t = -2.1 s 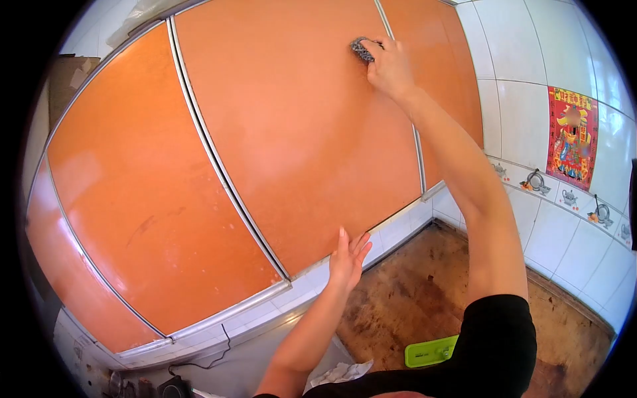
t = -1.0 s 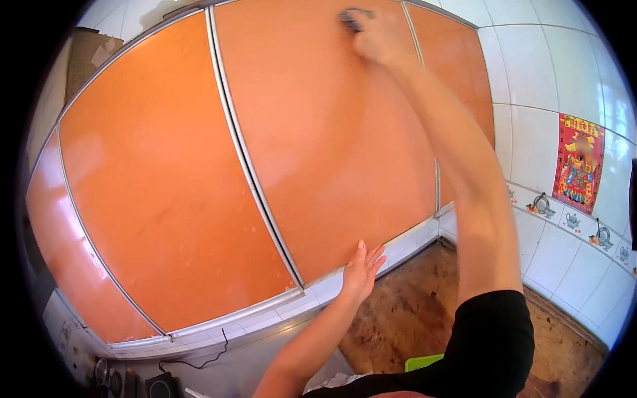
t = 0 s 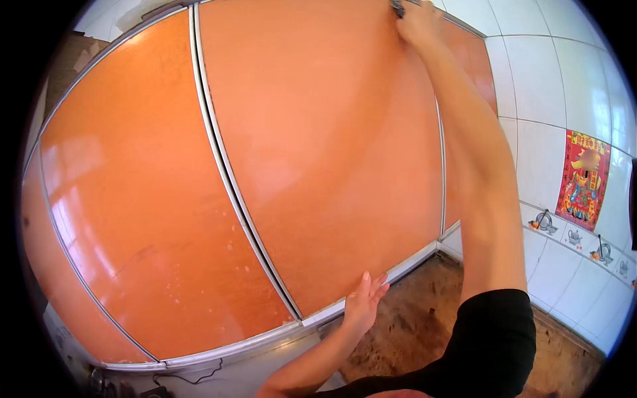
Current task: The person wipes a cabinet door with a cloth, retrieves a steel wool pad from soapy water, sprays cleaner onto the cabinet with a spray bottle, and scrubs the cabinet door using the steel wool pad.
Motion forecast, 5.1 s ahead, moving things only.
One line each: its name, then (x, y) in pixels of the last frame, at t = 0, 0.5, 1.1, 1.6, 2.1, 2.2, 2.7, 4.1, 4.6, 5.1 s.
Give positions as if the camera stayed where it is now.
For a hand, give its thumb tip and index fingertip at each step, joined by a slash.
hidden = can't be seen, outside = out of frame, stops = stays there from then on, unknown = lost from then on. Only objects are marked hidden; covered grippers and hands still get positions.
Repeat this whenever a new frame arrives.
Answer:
steel wool pad: (398, 8) (414, 15) (263, 1) (209, 50) (214, 85) (236, 149) (247, 189) (259, 121) (226, 212) (205, 207)
left hand: (364, 274)/(377, 274) (365, 274)/(374, 271) (369, 282)/(375, 277) (351, 307)/(353, 291) (330, 319)/(331, 307) (330, 320)/(331, 307) (331, 321)/(331, 305) (323, 339)/(316, 313) (284, 354)/(282, 339) (242, 360)/(247, 347)
right hand: (402, 15)/(399, 7) (419, 23)/(416, 9) (280, 3)/outside (225, 60)/(200, 49) (233, 101)/(205, 89) (252, 153)/(221, 145) (260, 210)/(246, 191) (283, 144)/(241, 134) (251, 218)/(215, 204) (234, 240)/(202, 224)

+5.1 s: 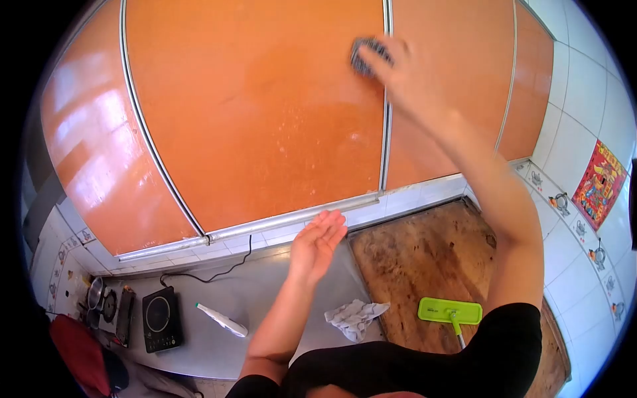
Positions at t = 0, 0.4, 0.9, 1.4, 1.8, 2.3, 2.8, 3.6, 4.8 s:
steel wool pad: (369, 57) (367, 66) (366, 48) (412, 74) (437, 167) (427, 162) (354, 82) (344, 75) (247, 102)
left hand: (322, 223)/(326, 212) (318, 213)/(330, 209) (312, 210)/(329, 208) (362, 213)/(363, 179) (375, 126)/(376, 78) (360, 169)/(371, 125) (322, 230)/(334, 191) (282, 247)/(282, 209) (240, 280)/(232, 245)
right hand: (381, 90)/(362, 68) (379, 96)/(363, 74) (379, 85)/(363, 58) (419, 99)/(411, 68) (436, 176)/(440, 152) (427, 172)/(429, 148) (370, 99)/(362, 78) (364, 90)/(349, 63) (260, 125)/(246, 95)

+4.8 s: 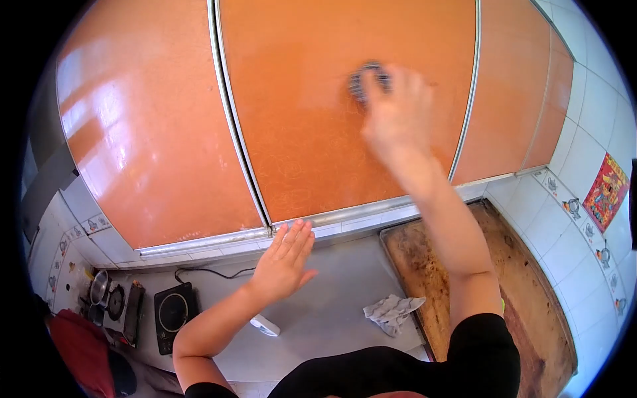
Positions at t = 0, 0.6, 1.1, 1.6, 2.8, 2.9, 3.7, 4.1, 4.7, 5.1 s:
steel wool pad: (368, 83) (244, 102) (238, 92) (271, 200) (382, 203) (391, 206) (430, 229) (436, 231) stops
left hand: (314, 275)/(312, 236) (279, 301)/(270, 269) (270, 315)/(261, 284) (278, 326)/(266, 295) (299, 207)/(282, 163) (296, 210)/(279, 167) (303, 186)/(271, 144) (298, 186)/(266, 148) (306, 197)/(283, 157) (312, 262)/(321, 239)
right hand: (377, 109)/(371, 76) (272, 94)/(238, 80) (256, 120)/(240, 100) (290, 201)/(268, 192) (391, 217)/(382, 185) (399, 220)/(392, 190) (433, 238)/(432, 214) (438, 240)/(439, 218) stops

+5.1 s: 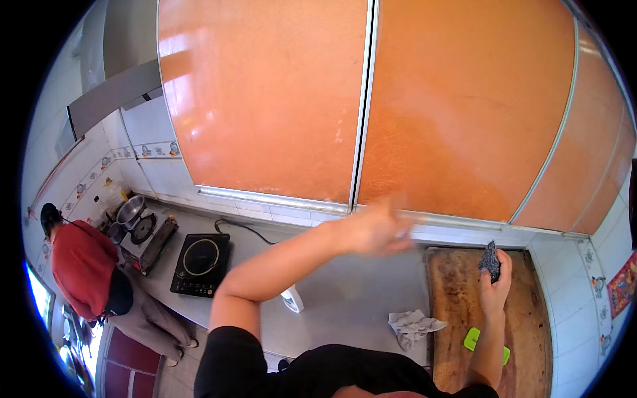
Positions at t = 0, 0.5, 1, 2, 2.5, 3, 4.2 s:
steel wool pad: (490, 262) (447, 237) (327, 95) (329, 188) (260, 190) (333, 209) (228, 187)
left hand: (391, 250)/(405, 232) (357, 271)/(367, 263) (286, 208)/(301, 200) (237, 207)/(260, 204) (223, 201)/(249, 194) (201, 204)/(188, 185) (198, 206)/(191, 180)
right hand: (488, 270)/(496, 252) (449, 247)/(450, 223) (347, 118)/(326, 96) (315, 203)/(315, 182) (275, 200)/(274, 184) (326, 215)/(337, 201) (235, 200)/(232, 185)

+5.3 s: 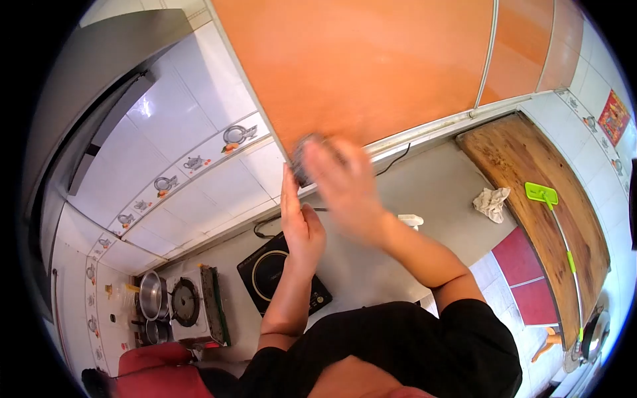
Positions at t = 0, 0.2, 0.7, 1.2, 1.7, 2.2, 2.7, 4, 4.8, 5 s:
steel wool pad: (310, 158) (327, 170) (322, 165) (332, 169) (408, 137) (427, 128) (453, 132) (296, 148) (426, 122) (453, 113)
left hand: (302, 208)/(289, 170) (303, 207)/(290, 172) (306, 208)/(290, 172) (309, 207)/(293, 173) (315, 206)/(296, 174) (315, 204)/(297, 174) (310, 203)/(292, 174) (298, 209)/(270, 180) (393, 198)/(378, 166) (405, 170)/(401, 146)
right hand: (331, 166)/(323, 141) (344, 171)/(341, 151) (341, 176)/(337, 155) (351, 186)/(340, 163) (400, 157)/(402, 134) (422, 146)/(426, 127) (442, 143)/(450, 123) (312, 169)/(296, 147) (435, 137)/(437, 117) (450, 130)/(453, 113)

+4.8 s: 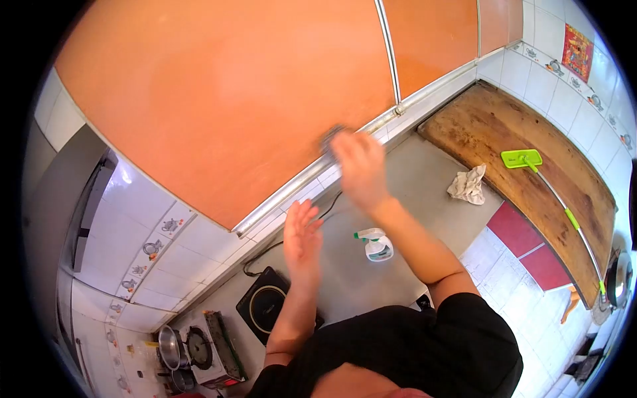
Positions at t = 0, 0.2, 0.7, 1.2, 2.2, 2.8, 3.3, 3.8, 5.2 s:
steel wool pad: (334, 143) (363, 123) (367, 121) (364, 126) (388, 95) (367, 26) (359, 88) (360, 72) (354, 109)
left hand: (316, 231)/(297, 204) (318, 203)/(316, 176) (303, 181)/(322, 161) (303, 180)/(321, 162) unknown
right hand: (350, 155)/(343, 135) (365, 142)/(361, 123) (378, 133)/(378, 113) (371, 135)/(371, 120) (394, 100)/(391, 84) (382, 48)/(375, 30) (373, 108)/(363, 90) (361, 100)/(353, 84) (358, 129)/(352, 109)

